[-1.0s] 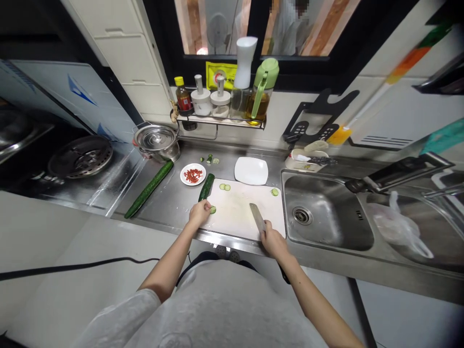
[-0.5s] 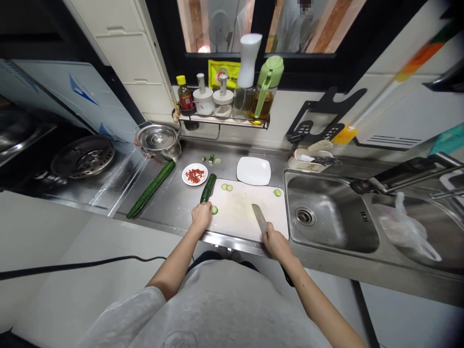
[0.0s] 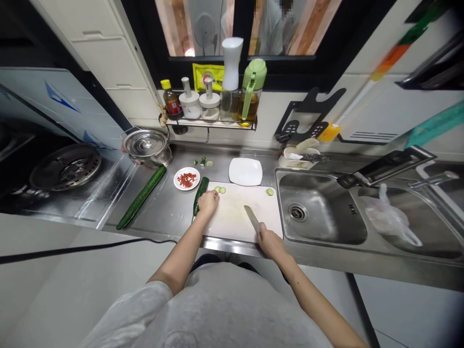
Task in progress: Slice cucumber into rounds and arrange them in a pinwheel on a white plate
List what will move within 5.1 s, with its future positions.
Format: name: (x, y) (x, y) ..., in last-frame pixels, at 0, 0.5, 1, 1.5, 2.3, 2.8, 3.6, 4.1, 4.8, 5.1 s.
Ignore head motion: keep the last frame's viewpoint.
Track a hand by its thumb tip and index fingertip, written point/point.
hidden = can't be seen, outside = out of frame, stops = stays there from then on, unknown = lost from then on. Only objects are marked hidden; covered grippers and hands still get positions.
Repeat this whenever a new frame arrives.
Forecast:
kitchen knife with black handle: (257, 227) (256, 225) (255, 224) (251, 226) (245, 227) (244, 225) (244, 227) (254, 234) (256, 232) (256, 231)
round cucumber slice: (222, 190) (224, 189) (232, 205) (231, 211) (231, 212) (230, 212) (231, 211) (232, 213) (209, 211) (208, 213)
left hand: (217, 196)/(217, 195) (222, 190)/(223, 188) (228, 203)/(230, 200) (225, 208)/(227, 206) (226, 210)/(227, 207) (226, 210)/(227, 207) (225, 211)/(227, 207) (228, 212)/(230, 210) (207, 212)/(209, 209) (203, 210)/(207, 210)
right hand: (262, 234)/(260, 229) (262, 236)/(260, 229) (262, 235)/(259, 230) (258, 235)/(256, 231) (254, 235)/(249, 230) (253, 233)/(248, 229) (254, 238)/(248, 232) (261, 244)/(258, 239) (265, 242)/(263, 239) (264, 240)/(262, 238)

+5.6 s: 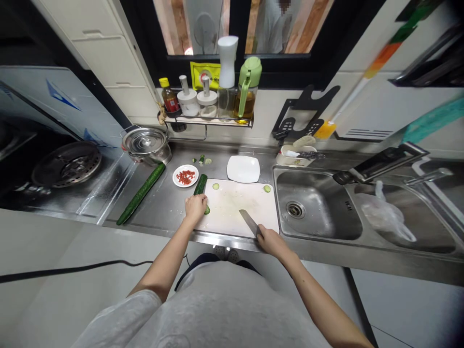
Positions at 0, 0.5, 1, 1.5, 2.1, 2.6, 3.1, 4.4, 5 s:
kitchen knife with black handle: (252, 225) (254, 223) (257, 221) (256, 219) (246, 218) (243, 217) (241, 217) (250, 229) (267, 222)
round cucumber slice: (215, 187) (215, 187) (217, 188) (231, 203) (230, 208) (229, 208) (230, 208) (231, 209) (206, 205)
left hand: (205, 199)/(206, 200) (209, 188)/(212, 185) (213, 185)/(215, 185) (227, 201)/(229, 198) (224, 205)/(226, 203) (224, 205)/(228, 203) (224, 204)/(229, 204) (228, 207)/(230, 205) (201, 206)/(203, 204)
right hand: (260, 235)/(259, 232) (262, 235)/(259, 233) (261, 231)/(260, 229) (261, 230)/(260, 228) (253, 230)/(249, 227) (251, 229)/(247, 224) (251, 229)/(245, 225) (259, 239)/(255, 235) (269, 220)/(268, 219)

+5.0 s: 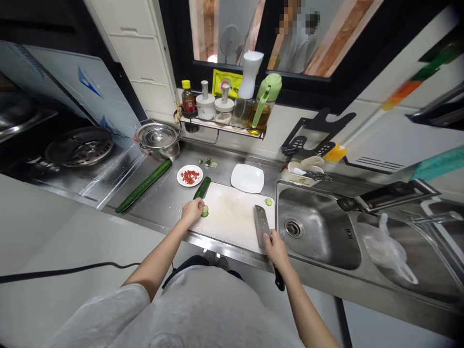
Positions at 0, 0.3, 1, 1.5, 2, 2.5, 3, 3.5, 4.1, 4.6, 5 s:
kitchen knife with black handle: (264, 235) (270, 231) stops
white square plate: (247, 178) (247, 178) (247, 178) (247, 178) (249, 179) (247, 190) (237, 213) (235, 216) (233, 216) (233, 216) (236, 216)
left hand: (200, 207)/(203, 206) (200, 208)/(203, 207) (215, 205)/(214, 200) (233, 180)/(230, 176) (234, 183)/(234, 180) (229, 195)/(228, 192) (220, 216)/(217, 214) (219, 219)/(216, 216) (212, 221)/(211, 213) (203, 211)/(203, 210) (204, 212)/(204, 210)
right hand: (265, 234)/(265, 232) (271, 231)/(272, 228) (273, 232)/(280, 229) (272, 229)/(278, 228) (277, 230)/(283, 229) (279, 211)/(277, 211) (256, 226)/(255, 223) (254, 230)/(253, 226) (253, 233)/(253, 228) (252, 226)/(253, 221) (253, 227)/(251, 223)

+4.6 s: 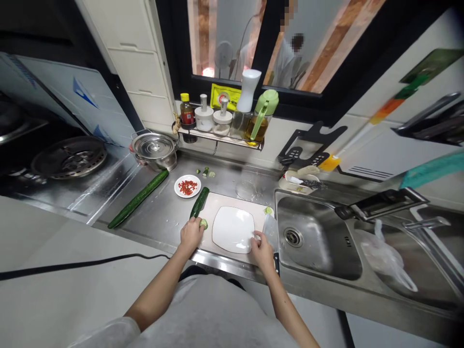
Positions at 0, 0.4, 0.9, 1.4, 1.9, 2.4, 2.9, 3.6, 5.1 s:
round cucumber slice: (204, 223) (204, 223) (204, 223) (204, 223) (204, 223) (204, 223) (210, 226) (230, 228) (235, 214)
left hand: (202, 225)/(201, 222) (203, 225)/(203, 223) (203, 225)/(204, 224) (203, 223)/(204, 225) (200, 224)/(205, 222) (204, 224)/(205, 226) (205, 221)/(209, 221) (226, 224)/(224, 225) (233, 216)/(234, 211)
right hand: (254, 239)/(253, 234) (254, 240)/(252, 236) (252, 241)/(249, 236) (247, 239)/(243, 235) (244, 239)/(239, 238) (233, 233)/(229, 231) (212, 224)/(211, 224) (233, 228)/(232, 233) (238, 218)/(237, 219)

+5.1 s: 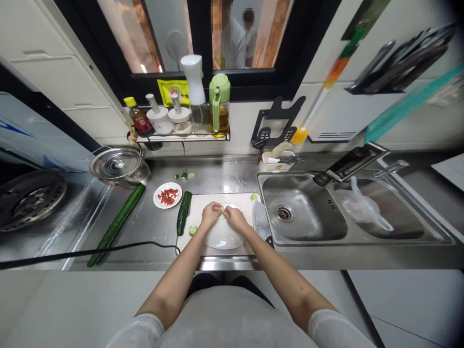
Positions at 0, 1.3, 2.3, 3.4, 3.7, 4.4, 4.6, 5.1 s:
round cucumber slice: (193, 230) (193, 230) (193, 230) (193, 230) (193, 230) (193, 230) (197, 228) (212, 225)
left hand: (220, 212)/(221, 207) (220, 210)/(221, 205) (220, 210)/(221, 206) (195, 216)/(194, 211) (185, 230)/(185, 226) (191, 230)/(191, 230) (197, 227)/(195, 226) (212, 224)/(209, 218)
right hand: (226, 213)/(225, 214) (226, 210)/(225, 209) (225, 212)/(224, 210) (250, 218)/(248, 215) (256, 225)/(254, 223) (243, 231)/(240, 230) (235, 228)/(233, 226) (216, 220)/(215, 217)

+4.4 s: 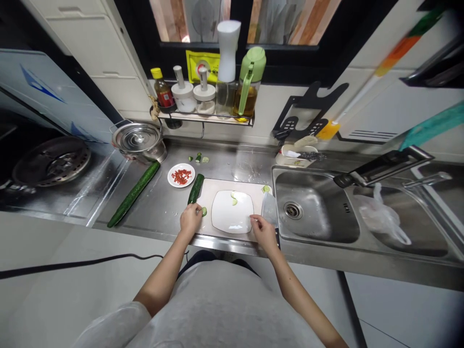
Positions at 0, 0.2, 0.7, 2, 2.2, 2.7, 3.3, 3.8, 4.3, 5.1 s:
round cucumber slice: (204, 211) (208, 210) (225, 208) (231, 211) (231, 210) (234, 204) (233, 197) stops
left hand: (201, 211)/(201, 211) (208, 208)/(206, 207) (225, 207)/(222, 201) (232, 210)/(228, 200) (231, 211)/(228, 202) (230, 207)/(231, 202) (228, 199)/(230, 196) (228, 197)/(230, 196) (229, 196)/(229, 195) (227, 195)/(226, 195)
right hand: (253, 219)/(250, 218) (245, 215)/(243, 213) (229, 204)/(228, 201) (235, 211)/(235, 212) (234, 211)/(236, 212) (240, 207)/(237, 208) (239, 195)/(237, 196) (238, 195)/(236, 195) (239, 194)/(238, 192) (245, 195)/(246, 196)

